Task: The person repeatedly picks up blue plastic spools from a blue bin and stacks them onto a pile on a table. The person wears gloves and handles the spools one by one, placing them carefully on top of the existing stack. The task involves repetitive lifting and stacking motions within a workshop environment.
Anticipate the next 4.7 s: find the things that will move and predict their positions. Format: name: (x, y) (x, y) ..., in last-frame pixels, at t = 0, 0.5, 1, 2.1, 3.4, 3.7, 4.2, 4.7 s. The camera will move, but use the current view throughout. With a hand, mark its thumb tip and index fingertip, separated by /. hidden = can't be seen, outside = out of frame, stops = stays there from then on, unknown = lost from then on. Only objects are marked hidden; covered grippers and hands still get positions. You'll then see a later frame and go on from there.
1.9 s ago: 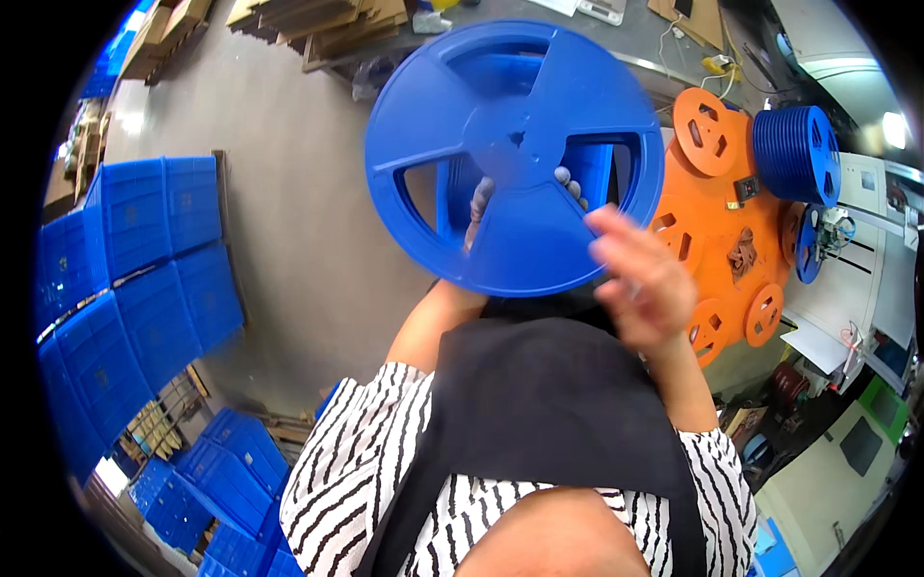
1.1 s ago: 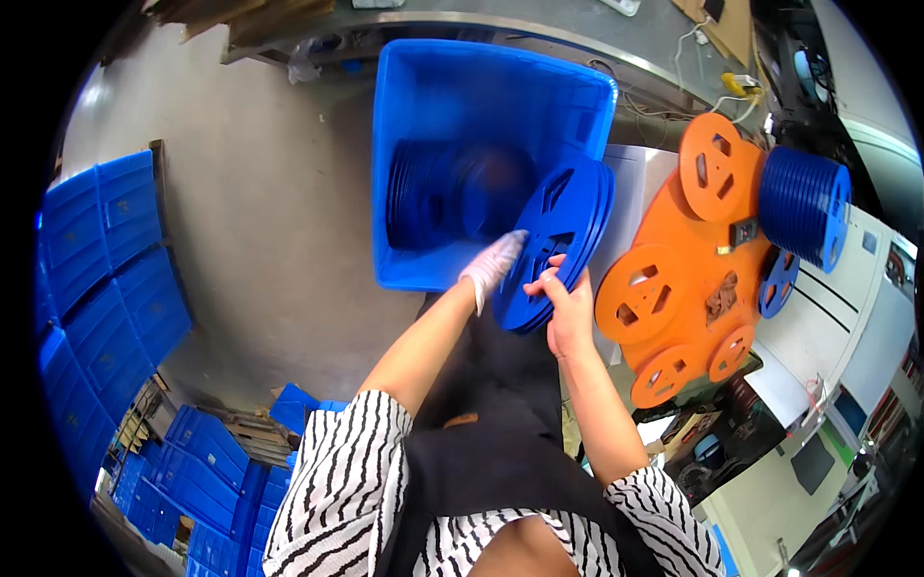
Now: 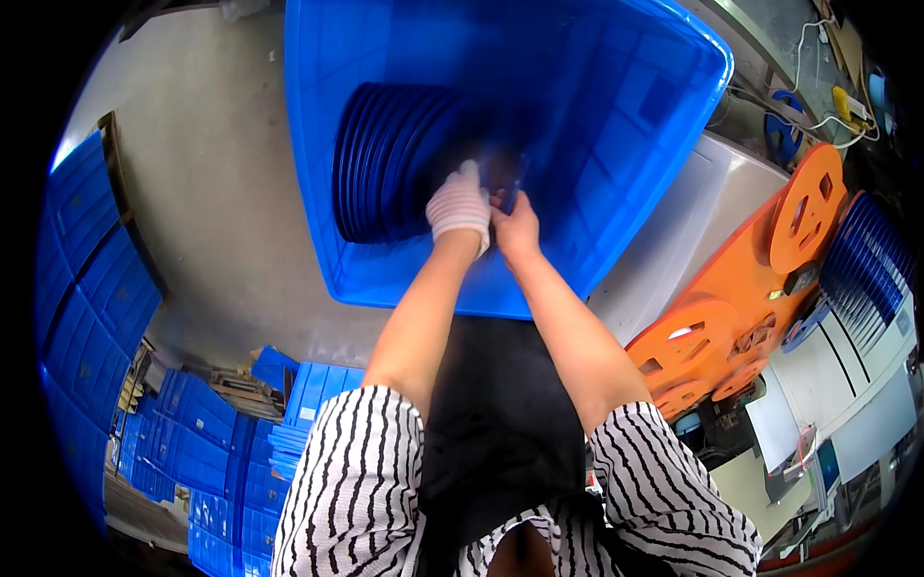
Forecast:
small bunch of blue plastic spools: (494, 170) (470, 174) (470, 174) (470, 174) (470, 174) (470, 174) hidden hidden
blue plastic spool: (508, 173) (484, 183) hidden hidden hidden hidden hidden hidden
stack of blue plastic spools: (875, 267) (875, 267) (875, 274) (834, 273) (634, 353) (677, 387) (684, 424) (687, 427)
left hand: (478, 188)/(461, 173) (423, 265)/(399, 230) (411, 392)/(399, 374) (418, 407)/(407, 384) (647, 520)/(681, 513) (637, 572)/outside outside (475, 486)/(444, 438)
right hand: (485, 208)/(498, 193) (517, 267)/(530, 241) (882, 302)/(884, 300) (805, 296)/(809, 281) (721, 545)/(702, 523) outside/(704, 538) outside outside

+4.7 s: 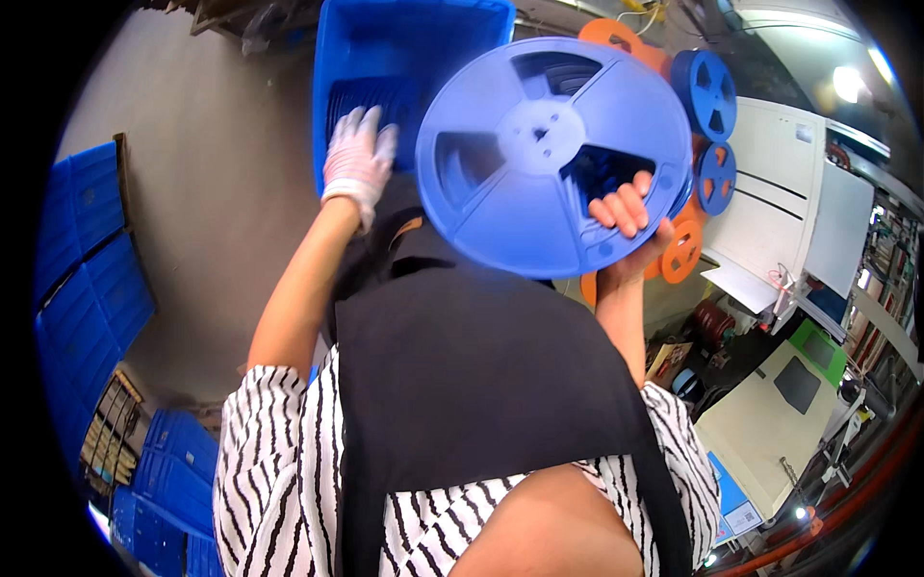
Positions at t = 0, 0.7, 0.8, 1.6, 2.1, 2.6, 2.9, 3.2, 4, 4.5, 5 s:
stack of blue plastic spools: (552, 149) (542, 157) (547, 156) (574, 120) (555, 132) (560, 155) (601, 134) (620, 117) (545, 136) (572, 184) (541, 195)
small bunch of blue plastic spools: hidden (326, 118) (321, 127) (277, 119) (414, 115) (343, 97) (272, 123) (259, 123) (357, 108) (355, 96) (436, 139)
left hand: (394, 133)/(378, 109) (289, 152)/(367, 123) (284, 160)/(361, 127) (305, 142)/(328, 107) (444, 139)/(458, 119) (305, 134)/(374, 105) (240, 174)/(313, 112) (234, 171)/(289, 111) (380, 131)/(428, 106) (307, 120)/(387, 102) (440, 133)/(454, 146)
right hand: (669, 224)/(646, 190) (635, 212)/(610, 188) (653, 219)/(629, 195) (697, 232)/(673, 207) (545, 183)/(526, 152) (652, 201)/(630, 179) (705, 261)/(691, 237) (729, 263)/(714, 236) (560, 175)/(543, 142) (638, 202)/(622, 186) (578, 247)/(564, 234)

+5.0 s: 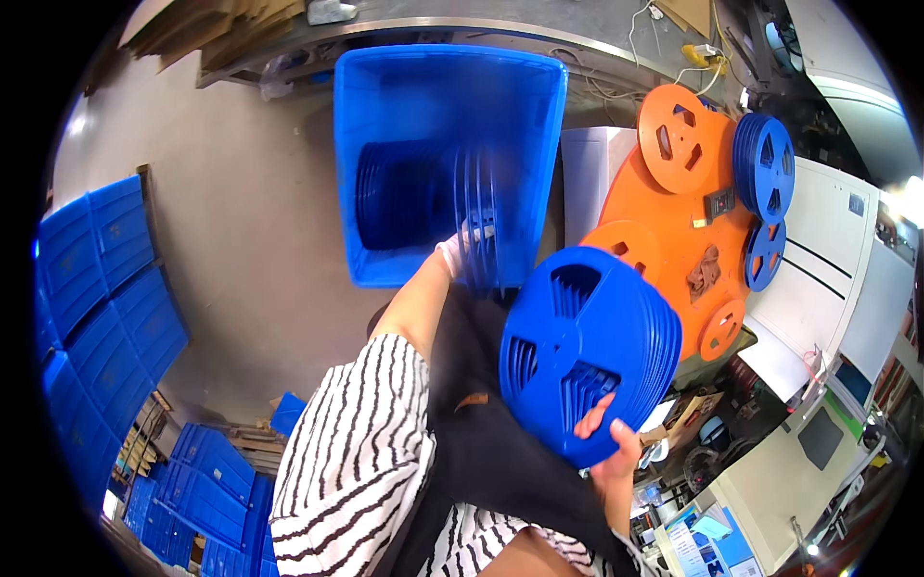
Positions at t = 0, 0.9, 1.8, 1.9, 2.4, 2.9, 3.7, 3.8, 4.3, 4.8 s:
stack of blue plastic spools: (589, 353) (616, 334) (685, 372) (687, 392) (672, 376) (698, 369) (676, 382) (676, 374) (718, 355) (729, 376)
small bunch of blue plastic spools: (479, 224) (456, 209) (456, 209) hidden hidden hidden hidden hidden hidden hidden
small bunch of blue plastic spools: hidden hidden hidden (540, 361) (435, 381) (300, 413) (450, 404) (431, 395) (364, 385) (373, 364)
left hand: (484, 223)/(499, 233) (420, 230)/(411, 205) (609, 367)/(591, 295) (546, 378)/(569, 315) (384, 371)/(483, 338) (292, 429)/(377, 353) (449, 416)/(517, 344) (403, 400)/(492, 341) (321, 411)/(411, 358) (387, 374)/(448, 320)
right hand: (616, 422)/(606, 397) (714, 452)/(688, 436) (671, 472)/(664, 410) (690, 452)/(680, 400) (760, 447)/(729, 432) (772, 476)/(746, 464) (703, 422)/(686, 388) (733, 414)/(708, 387) (775, 468)/(759, 444) (793, 476)/(776, 455)

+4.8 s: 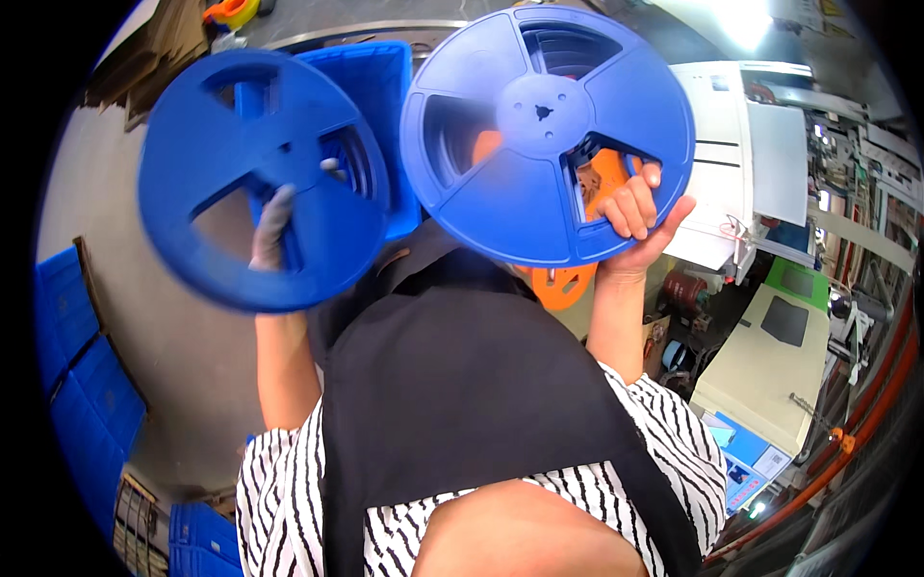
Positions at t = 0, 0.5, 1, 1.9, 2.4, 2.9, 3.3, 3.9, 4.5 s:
stack of blue plastic spools: (547, 130) (441, 129) (537, 173) (523, 163) (520, 124) (487, 143) (479, 145) (480, 146) (473, 153)
small bunch of blue plastic spools: (266, 176) (356, 160) (308, 173) (384, 175) (369, 169) stops
left hand: (277, 197)/(320, 165) (418, 183)/(433, 167) (288, 208)/(351, 168) (378, 193)/(389, 189) (332, 208)/(330, 207) (498, 167)/(499, 115) (447, 124)/(446, 73) (530, 56)/(509, 66) (537, 55)/(507, 73)
right hand: (694, 199)/(655, 185) (425, 217)/(414, 183) (605, 164)/(575, 160) (559, 189)/(552, 184) (615, 146)/(589, 139) (614, 181)/(583, 159) (625, 188)/(588, 167) (633, 211)/(579, 192) (627, 223)/(571, 207)

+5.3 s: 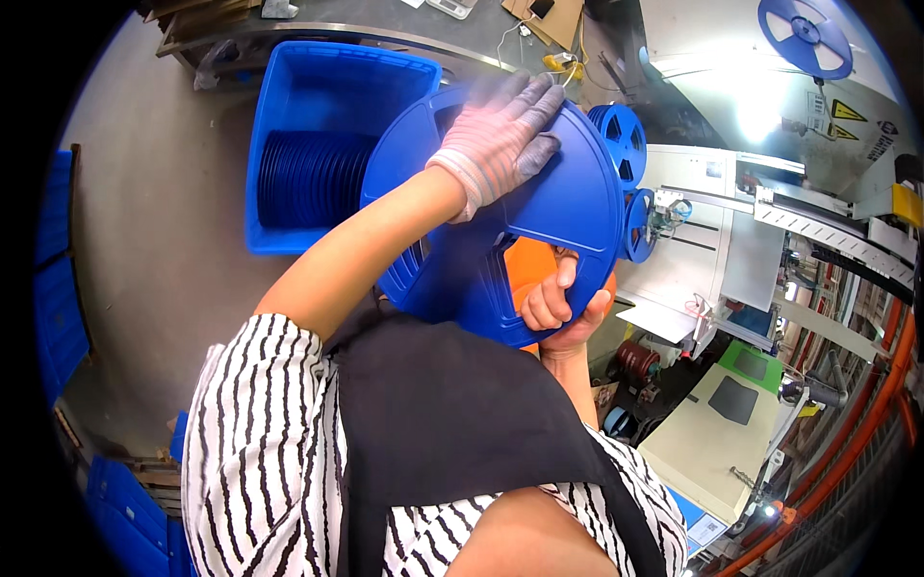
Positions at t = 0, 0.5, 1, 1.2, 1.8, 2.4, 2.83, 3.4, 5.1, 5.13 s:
stack of blue plastic spools: (494, 211) (508, 219) (533, 180) (513, 173) (521, 157) (558, 185) (558, 185) (543, 196) (500, 205) (503, 200)
small bunch of blue plastic spools: hidden hidden hidden hidden (344, 148) (310, 151) (275, 149) (292, 171) (381, 173) (381, 173)
left hand: (557, 164)/(574, 113) (486, 239)/(506, 191) (468, 191)/(451, 150) (468, 196)/(444, 149) (386, 175)/(404, 150) (268, 193)/(342, 170) (237, 187)/(296, 161) (294, 185)/(329, 180) (408, 187)/(401, 151) (405, 187)/(395, 151)
right hand: (616, 297)/(566, 280) (626, 293)/(593, 277) (632, 243)/(576, 203) (539, 233)/(500, 204) (567, 210)/(541, 186) (655, 270)/(637, 240) (648, 273)/(644, 267) (657, 280)/(630, 247) (621, 246)/(577, 215) (623, 246)/(578, 214)

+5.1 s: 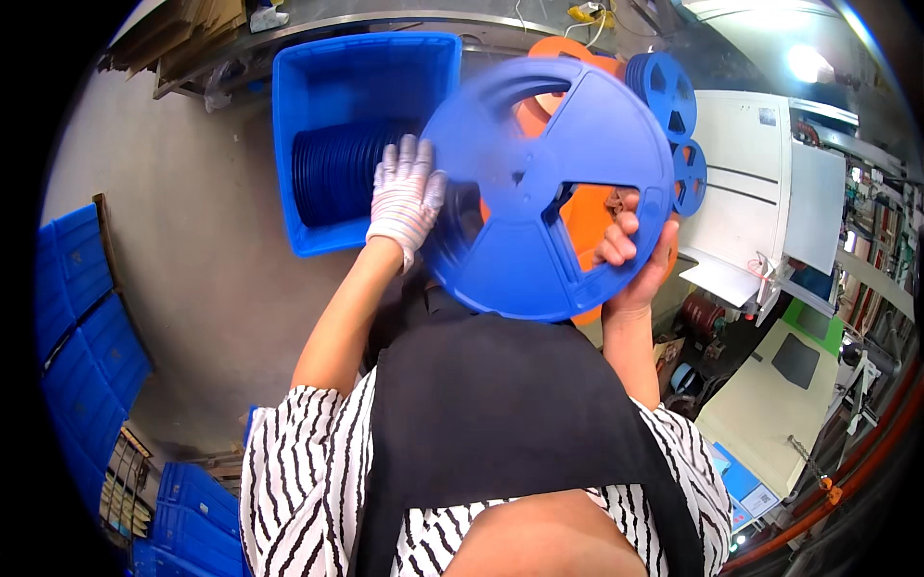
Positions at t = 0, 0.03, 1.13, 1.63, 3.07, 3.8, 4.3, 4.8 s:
stack of blue plastic spools: (543, 188) (546, 182) (606, 143) (555, 130) (502, 133) (358, 173) (342, 170) (364, 173)
blue plastic spool: hidden hidden (281, 165) (330, 159) (368, 187) (358, 182) (344, 177) (346, 180)
left hand: (443, 175)/(429, 138) (440, 176)/(422, 140) (249, 217)/(315, 163) (325, 189)/(388, 149) (406, 182)/(432, 158) (342, 214)/(404, 168) (327, 200)/(383, 168) (371, 192)/(373, 173)
right hand: (680, 226)/(629, 193) (682, 227)/(631, 191) (719, 247)/(699, 206) (694, 221)/(670, 182) (655, 166)/(638, 155) outside unknown

